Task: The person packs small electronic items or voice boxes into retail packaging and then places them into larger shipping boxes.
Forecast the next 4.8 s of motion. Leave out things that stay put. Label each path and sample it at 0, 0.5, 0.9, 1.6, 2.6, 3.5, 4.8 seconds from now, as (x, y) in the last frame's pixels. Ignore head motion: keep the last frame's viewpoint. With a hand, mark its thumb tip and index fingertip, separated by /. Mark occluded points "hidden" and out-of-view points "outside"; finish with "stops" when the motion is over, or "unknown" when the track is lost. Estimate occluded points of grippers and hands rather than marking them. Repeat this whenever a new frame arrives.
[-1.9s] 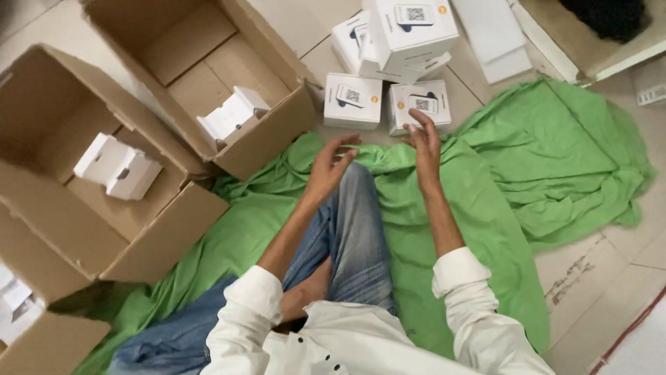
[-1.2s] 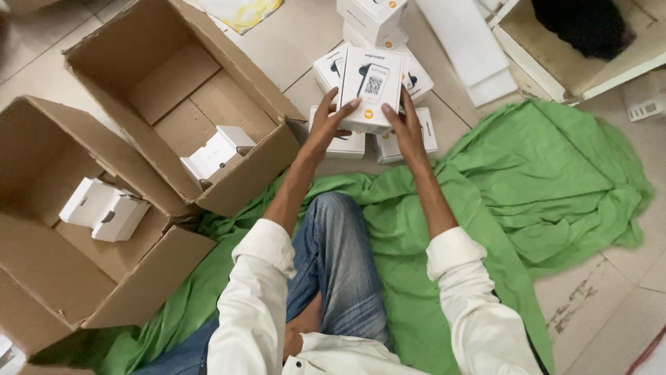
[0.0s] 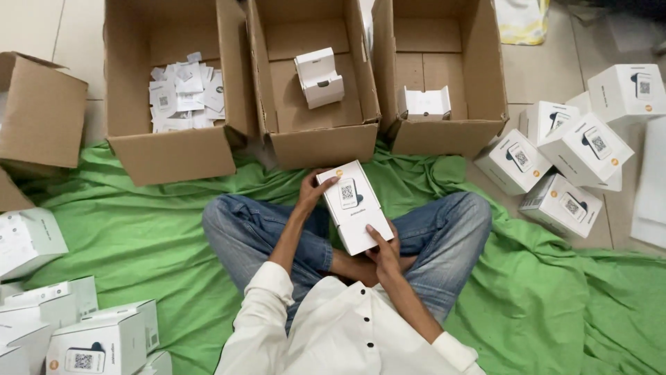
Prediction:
white JioVoiceBox retail box: (355, 206) (357, 211) (358, 207) (355, 188) (360, 180) (358, 181) (367, 186)
left hand: (333, 180)/(331, 172) (332, 177)/(335, 167) (341, 142)/(327, 123) (306, 189)/(312, 181) (331, 208)/(324, 197) (343, 210)/(329, 192) (357, 205)/(358, 199)
right hand: (368, 229)/(382, 219) (380, 219)/(380, 207) (375, 228)/(374, 213) (378, 214)/(366, 212) (392, 191)/(376, 188) (390, 193)/(377, 182) (369, 227)/(374, 208)

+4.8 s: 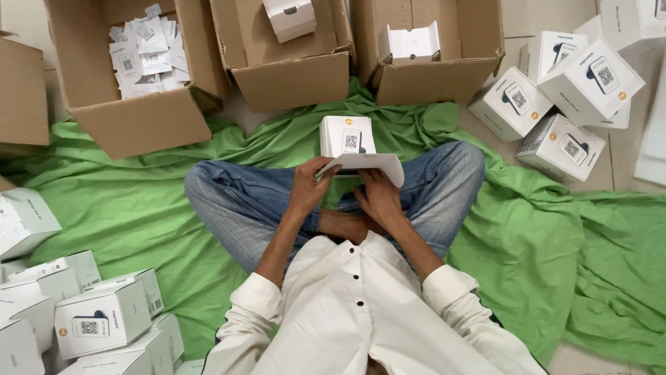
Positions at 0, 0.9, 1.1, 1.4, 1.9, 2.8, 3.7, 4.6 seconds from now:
white cardboard tray insert: hidden hidden (351, 158) (351, 158) (347, 166) (430, 21) (422, 42) (410, 38)
folded white cardboard insert: hidden hidden hidden hidden hidden (350, 159) (350, 159) (338, 133)
left hand: (338, 168)/(339, 161) (336, 173)/(344, 163) (334, 137)/(339, 127) (330, 82)/(329, 72) (336, 184)/(332, 152) (410, 48)/outside (417, 48)/(416, 13) (322, 157)/(324, 149)
right hand: (356, 190)/(361, 169) (343, 198)/(346, 171) (344, 197)/(344, 166) (342, 204)/(338, 186) (371, 174)/(355, 147) (454, 43)/outside (433, 47)/(446, 14) (357, 146)/(350, 134)

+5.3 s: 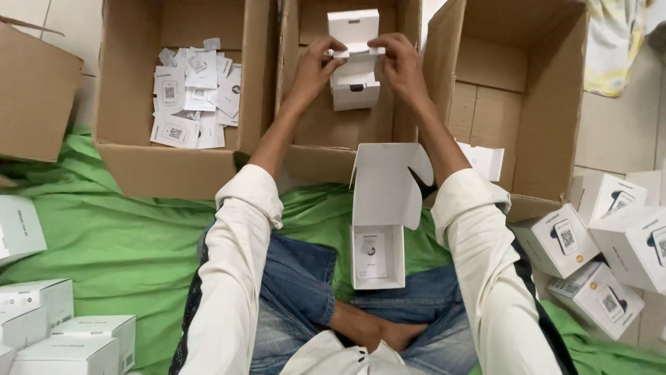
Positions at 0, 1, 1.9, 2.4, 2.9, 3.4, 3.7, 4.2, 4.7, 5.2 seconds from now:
white JioVoiceBox retail box: (379, 234) (379, 234) (377, 224) (373, 216) (378, 206) stops
folded white cardboard insert: (354, 37) (353, 69) stops
white Jio paper leaflets: (371, 255) (371, 255) (376, 248) (375, 241) (382, 225) (349, 220) (334, 228) (337, 228) (271, 171) (224, 68)
left hand: (344, 61)/(343, 52) (357, 221)/(359, 216) (367, 252)/(377, 224) (367, 256)/(376, 230) (392, 247)/(390, 232) (347, 239)/(349, 233) (330, 247)/(331, 237) (325, 249)/(328, 239) (231, 205)/(234, 189) (140, 145)/(142, 130)
right hand: (382, 56)/(370, 46) (421, 210)/(413, 199) (400, 280)/(396, 266) (402, 276)/(397, 265) (397, 257)/(399, 245) (381, 256)/(376, 249) (374, 267)/(372, 260) (358, 263)/(360, 258) (249, 214)/(255, 203) (222, 182)/(219, 172)

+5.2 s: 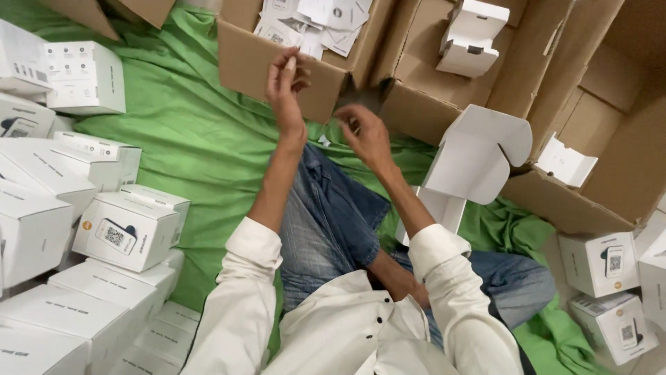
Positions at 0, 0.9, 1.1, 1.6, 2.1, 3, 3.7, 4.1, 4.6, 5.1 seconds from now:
white JioVoiceBox retail box: (442, 198) (442, 198) (442, 198) (446, 221) (435, 202) (438, 199) (467, 188) (427, 196) (183, 174) hidden
left hand: (289, 62)/(293, 50) (379, 146)/(380, 126) (428, 181)/(435, 168) (428, 203)/(434, 197) (435, 208)/(431, 182) (431, 239)/(424, 218) (453, 204)/(452, 181) (409, 244)/(407, 224) (215, 264)/(200, 251) outside
right hand: (339, 125)/(338, 116) (423, 186)/(416, 180) (553, 230)/(539, 219) (525, 228)/(489, 216) (471, 234)/(491, 212) (458, 252)/(473, 235) (500, 233)/(522, 212) (463, 246)/(464, 228) (200, 256)/(193, 219) outside/(39, 345)

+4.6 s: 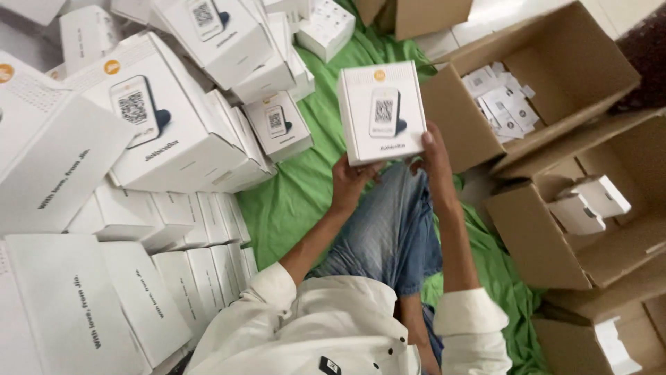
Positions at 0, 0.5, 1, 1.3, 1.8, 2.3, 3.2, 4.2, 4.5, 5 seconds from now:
white JioVoiceBox retail box: outside outside outside outside outside outside (477, 299) (498, 315) (500, 317) (505, 321)
left hand: (377, 164)/(373, 151) (300, 107)/(270, 74) (441, 188)/(444, 162) (543, 299)/(554, 288) outside outside (478, 311)/(473, 311) (490, 332)/(483, 340) (497, 332)/(493, 343) (533, 320)/(525, 335)
right hand: (429, 135)/(414, 124) (313, 127)/(307, 102) (485, 235)/(478, 217) outside outside outside (503, 342)/(508, 340) (463, 348)/(481, 339) (466, 343)/(494, 340) (472, 347)/(479, 345)

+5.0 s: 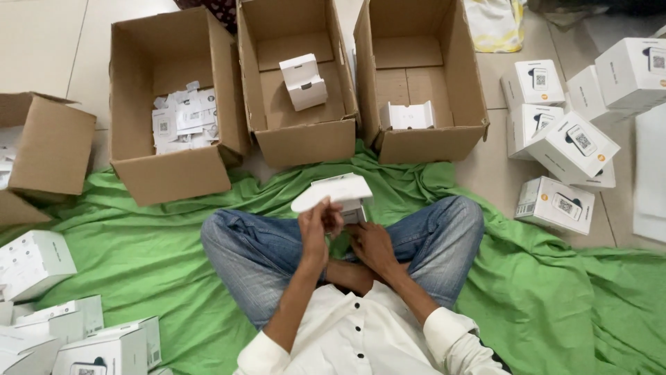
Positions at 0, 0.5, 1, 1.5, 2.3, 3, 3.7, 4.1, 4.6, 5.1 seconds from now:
white cardboard tray insert: (350, 213) (344, 218) (342, 216) (414, 119) (408, 117) stops
folded white cardboard insert: hidden hidden hidden (351, 201) (351, 201) (338, 213) (311, 97) (286, 37) (292, 66) (295, 77)
left hand: (324, 200)/(338, 209) (340, 228)/(332, 198) (324, 230)/(329, 203) (393, 136)/(391, 95) (402, 121)/(403, 107) (330, 231)/(330, 228) (293, 130)/(294, 116) (278, 62)/(279, 54) (287, 79)/(285, 77) (292, 90)/(275, 79)
right hand: (352, 241)/(353, 232) (354, 221)/(351, 201) (363, 224)/(351, 202) (442, 136)/(444, 89) (423, 125)/(418, 109) (355, 224)/(350, 220) (344, 117)/(332, 102) (308, 51)/(301, 40) (307, 67)/(306, 58) (314, 74)/(318, 57)

